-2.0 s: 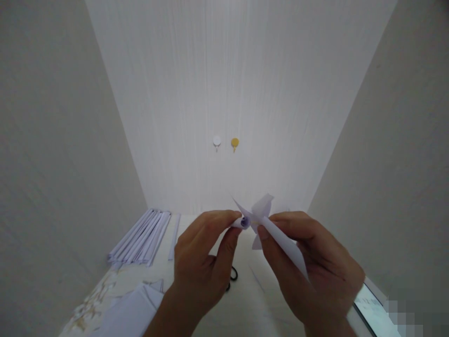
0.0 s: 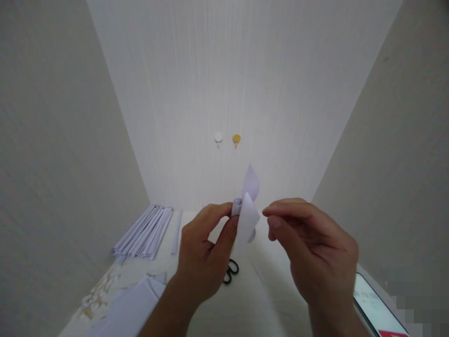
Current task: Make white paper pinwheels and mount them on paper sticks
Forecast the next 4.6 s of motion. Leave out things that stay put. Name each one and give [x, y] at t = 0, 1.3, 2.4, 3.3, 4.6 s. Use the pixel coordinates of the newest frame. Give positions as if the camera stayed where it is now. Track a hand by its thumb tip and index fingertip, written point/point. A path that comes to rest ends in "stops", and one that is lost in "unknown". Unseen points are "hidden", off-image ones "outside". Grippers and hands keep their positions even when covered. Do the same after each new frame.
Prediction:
white paper pinwheel: [249, 206] [258, 221] [254, 227] [256, 197] [298, 208]
rolled paper stick: [235, 209] [232, 227] [241, 220] [244, 216] [351, 298]
left hand: [236, 223]/[244, 205] [240, 221]/[250, 210] [244, 220]/[246, 215] [242, 225]/[243, 222] outside
right hand: [272, 220]/[268, 216] [264, 222]/[264, 232] [255, 223]/[256, 233] [263, 200]/[267, 210] outside

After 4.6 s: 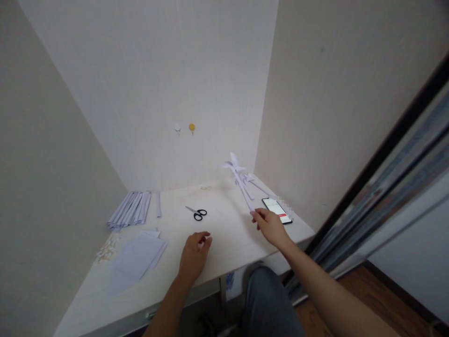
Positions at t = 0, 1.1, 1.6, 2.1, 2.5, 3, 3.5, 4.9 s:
white paper pinwheel: [234, 167] hidden hidden hidden [249, 175] stops
rolled paper stick: [244, 192] hidden hidden hidden [258, 188] stops
black-handled scissors: [197, 213] [197, 213] [197, 213] [197, 213] [197, 213] [195, 214] [196, 221] [195, 225]
left hand: [210, 237]/[211, 235] [211, 238]/[213, 236] [211, 238]/[213, 237] [211, 238]/[213, 237] [211, 238]/[213, 237] [171, 255]/[175, 249] [140, 273]/[136, 268] [134, 261]/[139, 258]

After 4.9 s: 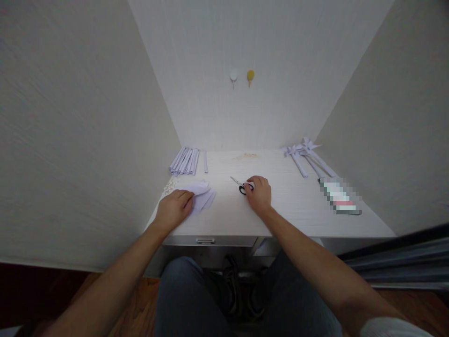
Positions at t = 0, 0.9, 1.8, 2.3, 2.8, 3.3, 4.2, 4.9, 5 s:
white paper square: [199, 189] [219, 204] [220, 203] [219, 203] [219, 205] [234, 204] [218, 307] hidden [343, 132]
white paper square: [196, 191] [214, 205] [215, 206] [214, 208] [213, 209] [200, 203] [214, 229] stops
left hand: [193, 201]/[196, 200] [221, 202]/[217, 211] [220, 204]/[216, 211] [218, 204]/[217, 211] [218, 205]/[217, 211] [191, 216]/[190, 219] [150, 292]/[150, 303] unknown
right hand: [241, 185]/[243, 184] [215, 196]/[212, 197] [216, 198]/[212, 197] [215, 199]/[212, 199] [214, 199]/[212, 199] [237, 202]/[240, 210] outside/[239, 302] unknown

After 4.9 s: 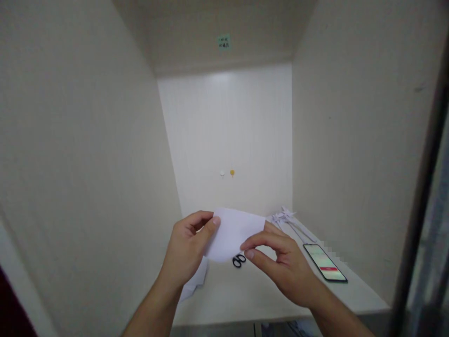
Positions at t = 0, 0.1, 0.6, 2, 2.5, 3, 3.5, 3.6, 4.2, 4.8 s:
white paper square: [233, 234] [232, 223] [231, 207] [232, 210] [232, 210] [232, 209] [233, 204] stops
left hand: [222, 217]/[222, 218] [223, 208]/[222, 212] [230, 201]/[232, 205] [229, 205]/[232, 206] [229, 204]/[234, 206] [228, 205]/[230, 207] [227, 202]/[227, 202] [226, 202]/[227, 202] [227, 203]/[228, 203] [230, 203]/[231, 206]
right hand: [246, 250]/[242, 251] [243, 237]/[238, 237] [232, 206]/[233, 207] [235, 208]/[236, 212] [235, 206]/[237, 211] [236, 205]/[238, 204] [237, 201]/[238, 201] [238, 200]/[238, 201] [241, 198]/[240, 199] [235, 201]/[236, 202]

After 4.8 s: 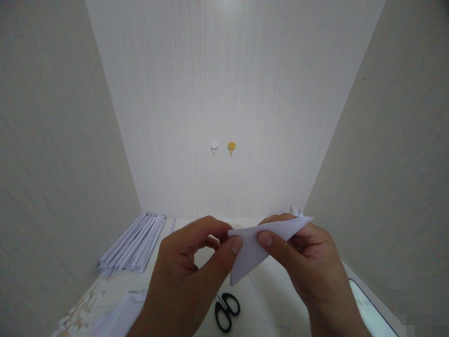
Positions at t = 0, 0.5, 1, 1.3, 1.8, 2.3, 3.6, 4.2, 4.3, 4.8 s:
white paper square: [252, 247] [252, 245] [251, 243] [250, 247] [251, 246] [248, 247] [225, 207] [234, 225] [236, 224] [241, 237]
left hand: [235, 238]/[238, 247] [235, 235]/[236, 243] [234, 235]/[237, 241] [234, 235]/[239, 244] [235, 237]/[240, 249] [235, 239]/[237, 257] [213, 213]/[214, 221] [226, 226]/[226, 233] [228, 228]/[227, 236] [232, 234]/[230, 244]
right hand: [256, 234]/[258, 239] [271, 222]/[258, 235] [265, 224]/[258, 236] [265, 223]/[259, 239] [263, 224]/[258, 242] [278, 215]/[266, 251] [234, 242]/[236, 261] [241, 227]/[233, 236] [244, 225]/[235, 233] [252, 220]/[250, 238]

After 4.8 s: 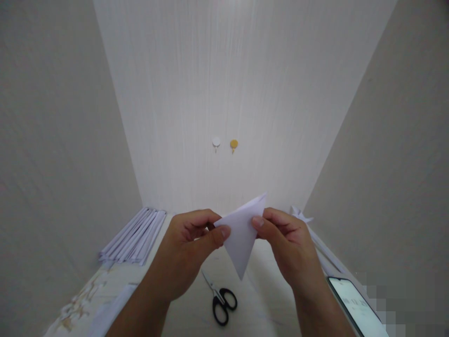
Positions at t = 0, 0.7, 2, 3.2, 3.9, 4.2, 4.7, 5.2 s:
white paper square: [241, 231] [237, 242] [221, 201] [241, 206] [256, 208] [259, 206] [255, 203] [234, 199]
left hand: [232, 228]/[230, 238] [226, 232]/[220, 246] [222, 216]/[219, 226] [233, 230]/[241, 225] [232, 228]/[234, 238] [233, 224]/[230, 243] [226, 217]/[225, 233] [205, 207]/[205, 218]
right hand: [252, 215]/[250, 233] [262, 214]/[260, 225] [229, 234]/[226, 240] [241, 222]/[244, 224] [245, 223]/[245, 228] [245, 223]/[244, 227] [258, 217]/[256, 219] [251, 224]/[252, 230]

